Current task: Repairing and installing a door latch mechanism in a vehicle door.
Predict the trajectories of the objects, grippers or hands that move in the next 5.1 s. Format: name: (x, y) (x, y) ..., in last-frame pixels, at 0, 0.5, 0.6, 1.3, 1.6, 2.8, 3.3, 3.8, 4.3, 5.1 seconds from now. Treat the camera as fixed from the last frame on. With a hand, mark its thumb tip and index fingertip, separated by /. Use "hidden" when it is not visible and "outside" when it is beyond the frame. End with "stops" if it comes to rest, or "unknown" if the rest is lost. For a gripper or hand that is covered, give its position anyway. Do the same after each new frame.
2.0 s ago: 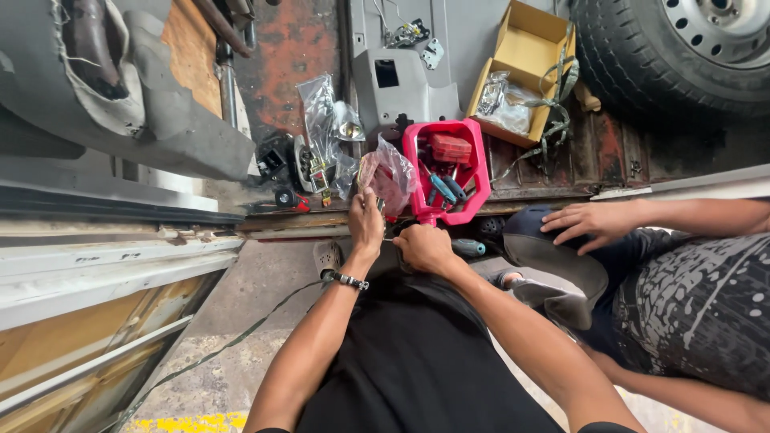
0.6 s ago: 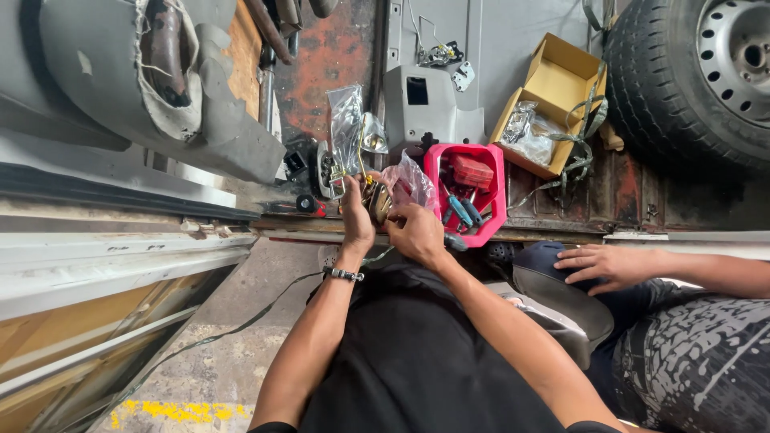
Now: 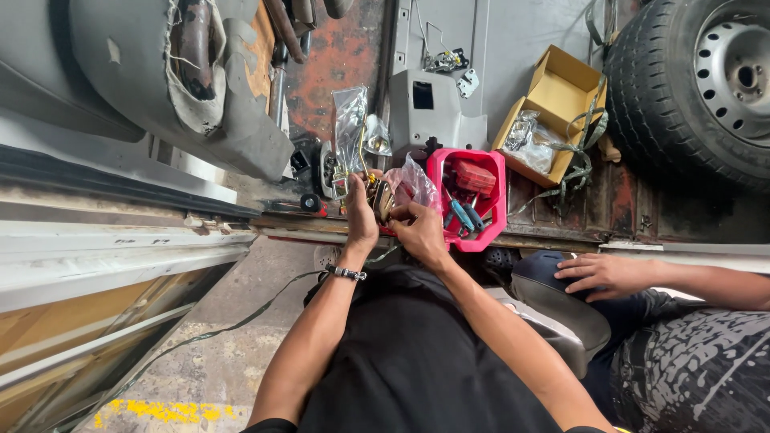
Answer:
brass door latch with rod and yellow clips: (380, 198) (380, 195) (379, 195) (382, 196) (381, 195) (378, 193) (370, 221) (438, 287) (435, 283) (427, 283)
screwdriver with teal and black handle: hidden hidden hidden hidden hidden hidden (497, 283) (524, 325) (520, 381) (490, 375)
left hand: (351, 176)/(377, 174) (346, 172)/(373, 170) (346, 171)/(373, 168) (349, 172)/(374, 168) (349, 173)/(372, 167) (342, 169)/(365, 164) (329, 186)/(370, 186) (422, 266)/(454, 270) (407, 350)/(393, 241) (410, 232)/(433, 206)
right hand: (392, 222)/(394, 214) (392, 217)/(394, 213) (393, 218)/(393, 209) (393, 216)/(394, 210) (394, 212)/(395, 208) (411, 204)/(411, 196) (522, 198)/(505, 194) (493, 288)/(507, 255) (474, 338)/(481, 328) (443, 340)/(451, 326)

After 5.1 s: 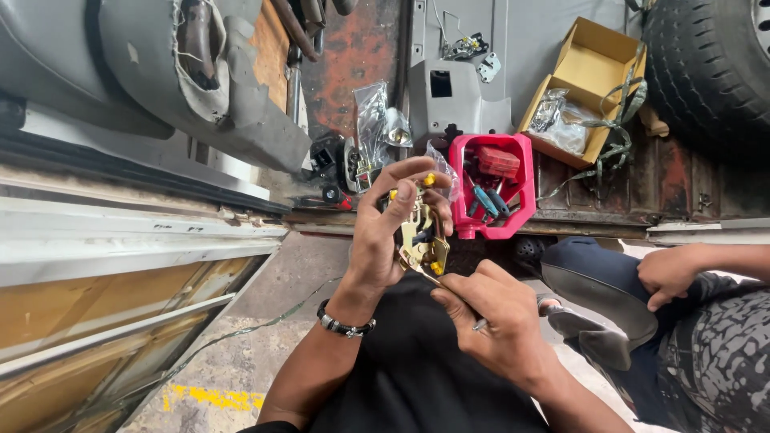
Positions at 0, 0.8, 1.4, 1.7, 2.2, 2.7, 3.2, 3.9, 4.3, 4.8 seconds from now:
brass door latch with rod and yellow clips: (421, 235) (416, 231) (419, 227) (420, 226) (409, 220) (419, 232) (418, 229) (439, 219) (432, 233) (416, 235)
screwdriver with teal and black handle: (480, 325) (472, 320) (490, 319) (475, 335) (463, 335) (466, 332) (475, 320) (506, 301) (528, 311) (492, 323)
left hand: (403, 181)/(429, 162) (402, 177)/(407, 168) (424, 189)/(421, 166) (435, 204)/(427, 173) (430, 203)/(419, 178) (412, 197)/(412, 171) (413, 191)/(418, 171) (419, 197)/(421, 164) (409, 225)/(419, 157) (380, 228)/(392, 144)
right hand: (437, 292)/(444, 278) (440, 285)/(446, 276) (444, 291)/(446, 275) (443, 292)/(445, 275) (438, 288)/(444, 275) (432, 287)/(437, 277) (436, 288)/(437, 274) (490, 261)/(479, 264) (466, 292)/(465, 283) (443, 309)/(446, 293)

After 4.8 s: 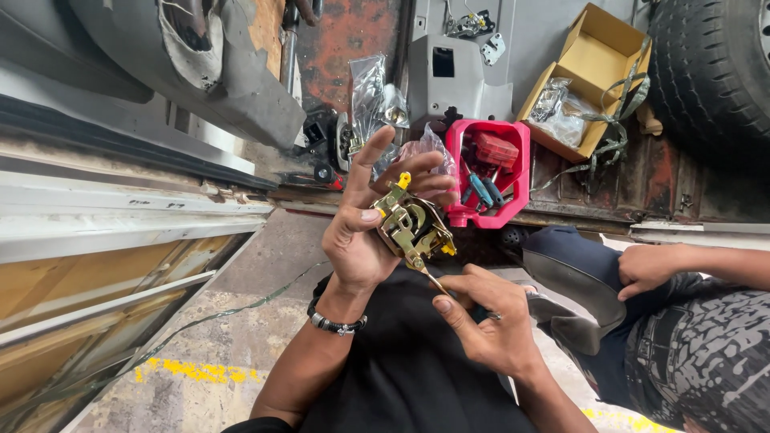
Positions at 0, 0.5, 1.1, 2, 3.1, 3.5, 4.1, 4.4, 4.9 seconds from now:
brass door latch with rod and yellow clips: (411, 224) (408, 221) (417, 218) (390, 225) (433, 225) (474, 247) (351, 188) (343, 160) (345, 161)
screwdriver with teal and black handle: (486, 315) (481, 312) (489, 286) (446, 281) (532, 276) (572, 210) (529, 23) (511, 49) (500, 74)
small black latch part: (484, 20) (484, 20) (484, 20) (484, 20) (484, 20) (484, 20) (484, 20) (484, 20) (476, 39)
left hand: (374, 218)/(389, 126) (371, 209)/(383, 128) (397, 189)/(411, 145) (367, 192)/(380, 169) (429, 178)/(462, 176) (493, 245)/(503, 209) (351, 177)/(361, 163) (345, 152)/(356, 142) (346, 151)/(360, 144)
right hand: (436, 300)/(440, 283) (433, 296)/(434, 281) (446, 268)/(443, 261) (415, 269)/(414, 262) (487, 280)/(484, 268) (530, 225)/(523, 192) (499, 26)/(502, 26) (496, 7)/(496, 9) (483, 41)/(484, 40)

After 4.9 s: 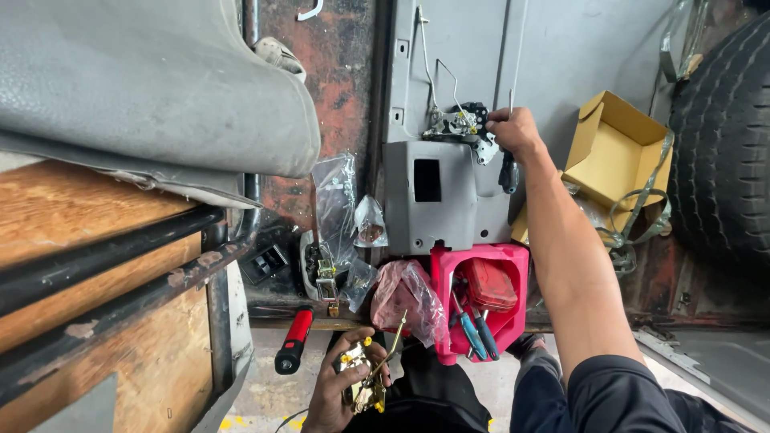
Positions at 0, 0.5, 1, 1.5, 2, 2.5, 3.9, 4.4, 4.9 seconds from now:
brass door latch with rod and yellow clips: (362, 376) (364, 376) (356, 378) (376, 420) outside outside (483, 211) (450, 367) outside
screwdriver with teal and black handle: (510, 162) (532, 129) (464, 285) hidden hidden hidden hidden hidden hidden
small black latch part: (476, 117) (511, 117) (524, 129) (524, 129) (524, 129) (524, 129) (524, 129) (524, 129) hidden
left hand: (363, 370)/(372, 331) (363, 364)/(372, 329) (348, 361)/(358, 328) outside/(375, 412) outside outside (491, 227)/(469, 206) (456, 392)/(448, 336) outside
right hand: (488, 124)/(487, 118) (517, 118)/(533, 106) (429, 236)/(426, 229) (413, 308)/(408, 284) outside outside (483, 155)/(481, 146) (496, 348)/(486, 328) (400, 419)/(393, 413)

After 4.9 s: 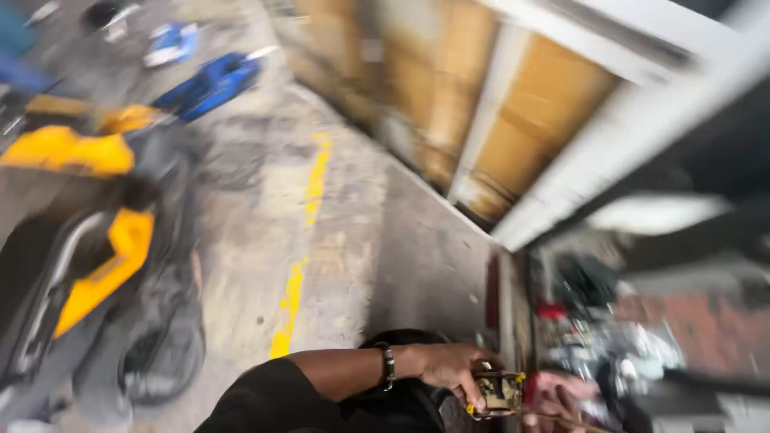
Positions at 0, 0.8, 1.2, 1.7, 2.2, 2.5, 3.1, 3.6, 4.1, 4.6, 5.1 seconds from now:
brass door latch with rod and yellow clips: (498, 393) (249, 358) (198, 259) (152, 125) (217, 104) (227, 99) (225, 105) (238, 113) (238, 91) (228, 72) (242, 74)
left hand: (478, 399)/(502, 374) (256, 378)/(270, 345) (163, 266)/(182, 242) (149, 139)/(155, 106) (201, 71)/(229, 75) (213, 72)/(233, 86) (213, 88)/(245, 86) (217, 91)/(252, 87) (225, 79)/(247, 90) (229, 56)/(233, 75) (237, 66)/(240, 84)
right hand: (530, 401)/(540, 395) (257, 330)/(257, 325) (242, 245)/(235, 252) (206, 164)/(223, 167) (227, 120)/(219, 129) (231, 115)/(233, 122) (216, 118)/(238, 122) (255, 126)/(247, 135) (225, 106)/(248, 104) (219, 90)/(226, 80) (224, 88)/(246, 73)

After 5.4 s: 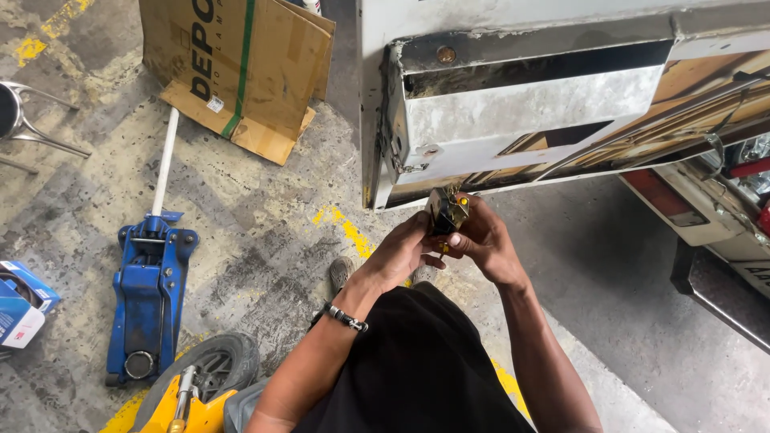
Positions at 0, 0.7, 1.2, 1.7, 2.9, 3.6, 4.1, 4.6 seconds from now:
brass door latch with rod and yellow clips: (446, 212) (443, 202) (429, 198) hidden hidden hidden (419, 127) (427, 131)
left hand: (423, 214)/(445, 217) (427, 234)/(437, 221) (407, 196)/(415, 189) (417, 191)/(420, 184) (387, 172)/(387, 157) (406, 173)/(415, 161) (400, 172)/(411, 163) (376, 169)/(408, 159)
right hand: (449, 241)/(451, 197) (459, 193)/(445, 179) (439, 191)/(435, 173) (442, 174)/(443, 155) (422, 151)/(414, 124) (450, 162)/(468, 108) (486, 161)/(468, 119) (512, 162)/(487, 122)

